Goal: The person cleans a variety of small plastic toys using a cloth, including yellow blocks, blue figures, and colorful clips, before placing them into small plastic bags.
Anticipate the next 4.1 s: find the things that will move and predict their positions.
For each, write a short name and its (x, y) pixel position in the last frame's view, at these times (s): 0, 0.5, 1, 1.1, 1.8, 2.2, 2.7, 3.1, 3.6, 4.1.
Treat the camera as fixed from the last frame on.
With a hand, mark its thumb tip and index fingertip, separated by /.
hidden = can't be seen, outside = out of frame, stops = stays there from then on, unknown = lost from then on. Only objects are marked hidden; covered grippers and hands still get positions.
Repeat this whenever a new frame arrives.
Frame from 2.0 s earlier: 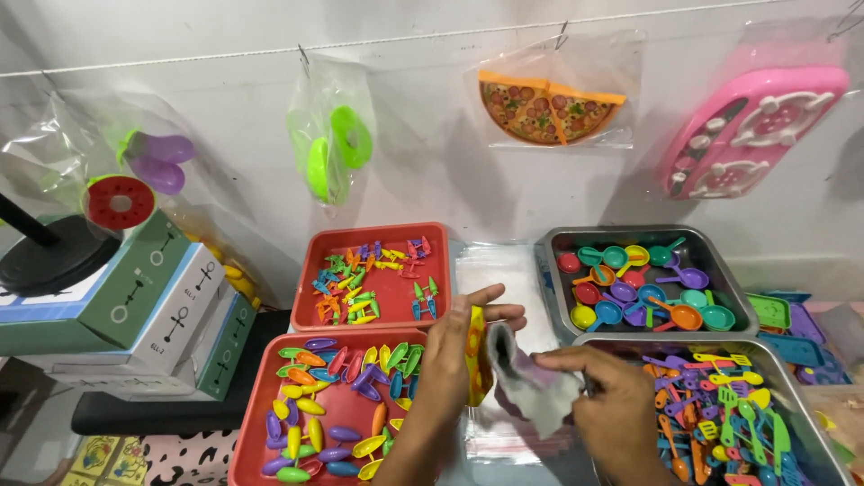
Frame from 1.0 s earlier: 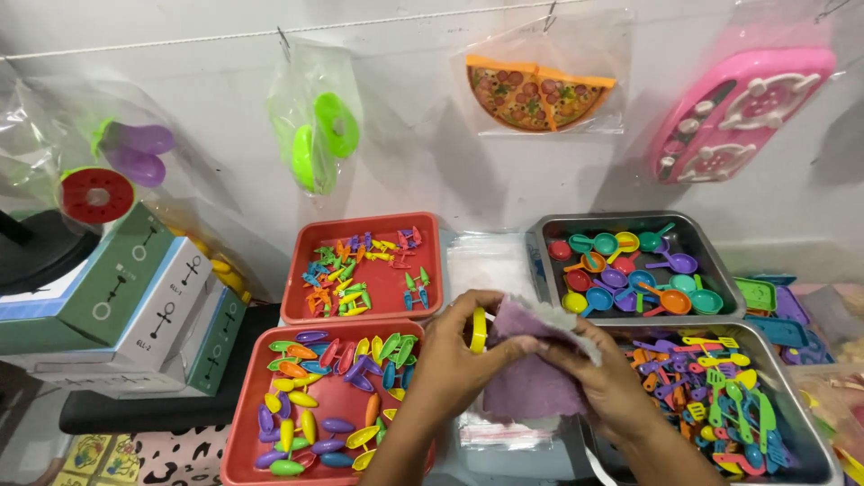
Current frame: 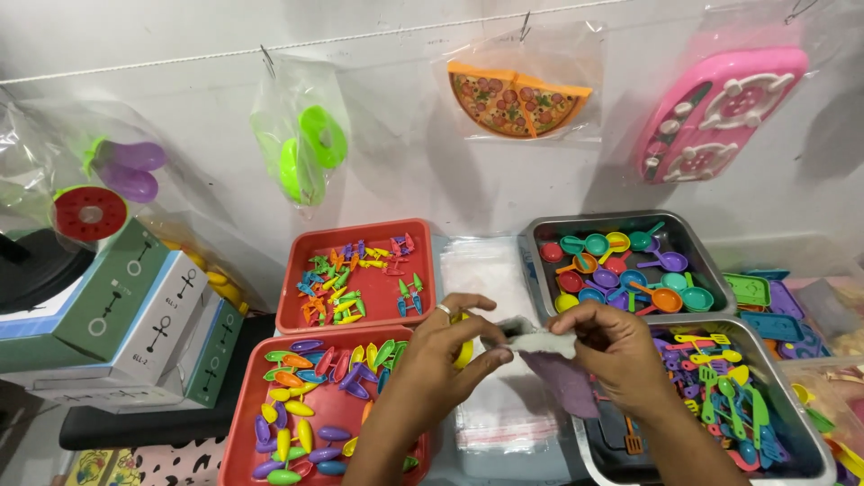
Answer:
yellow toy stove: (463, 351) (472, 351) (466, 341) (476, 349) (475, 352) (485, 358) (462, 347) (445, 339) (435, 337) (472, 328)
purple and grey cloth: (556, 364) (542, 369) (524, 340) (532, 356) (544, 365) (545, 359) (516, 372) (491, 380) (470, 411) (507, 377)
left hand: (509, 357)/(499, 352) (513, 361)/(514, 314) (502, 331)/(503, 328) (515, 340)/(515, 338) (514, 349)/(515, 338) (439, 300)/(503, 282) (472, 322)/(514, 309) (398, 293)/(461, 274) (357, 306)/(430, 267) (436, 358)/(480, 265)
right hand: (574, 357)/(558, 331) (571, 362)/(550, 345) (544, 364)/(546, 337) (543, 360)/(539, 340) (543, 370)/(548, 326) (548, 389)/(544, 323) (499, 405)/(496, 364) (529, 422)/(479, 368) (474, 448)/(461, 422) (495, 410)/(491, 379)

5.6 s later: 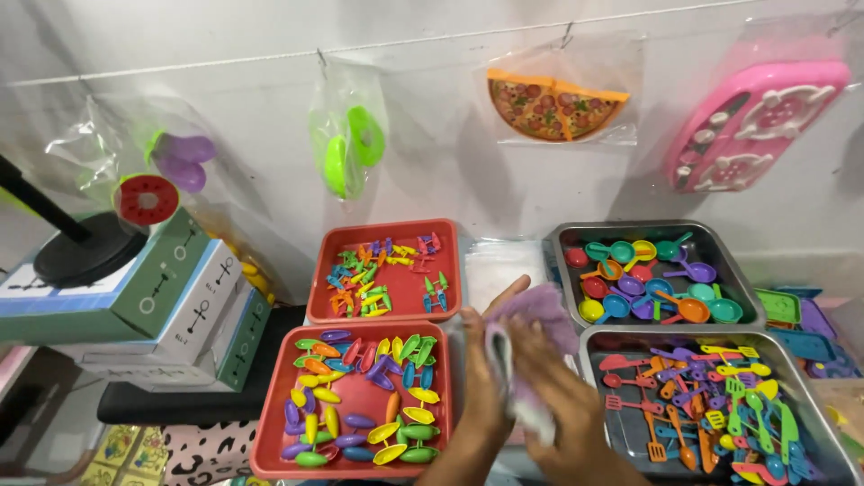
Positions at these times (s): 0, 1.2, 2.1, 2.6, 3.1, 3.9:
yellow toy stove: hidden (461, 329) (490, 323) (513, 392) (517, 327) (487, 337)
purple and grey cloth: (529, 354) (494, 396) (512, 369) (527, 359) (532, 376) (528, 370)
left hand: (463, 314)/(525, 278) (388, 309)/(473, 261) (439, 314)/(518, 283) (472, 310)/(531, 285) (491, 321)/(550, 296) (436, 314)/(517, 273)
right hand: (521, 414)/(505, 345) (497, 427)/(479, 380) (504, 414)/(492, 357) (519, 382)/(514, 327) (528, 396)/(519, 344) (514, 395)/(508, 362)

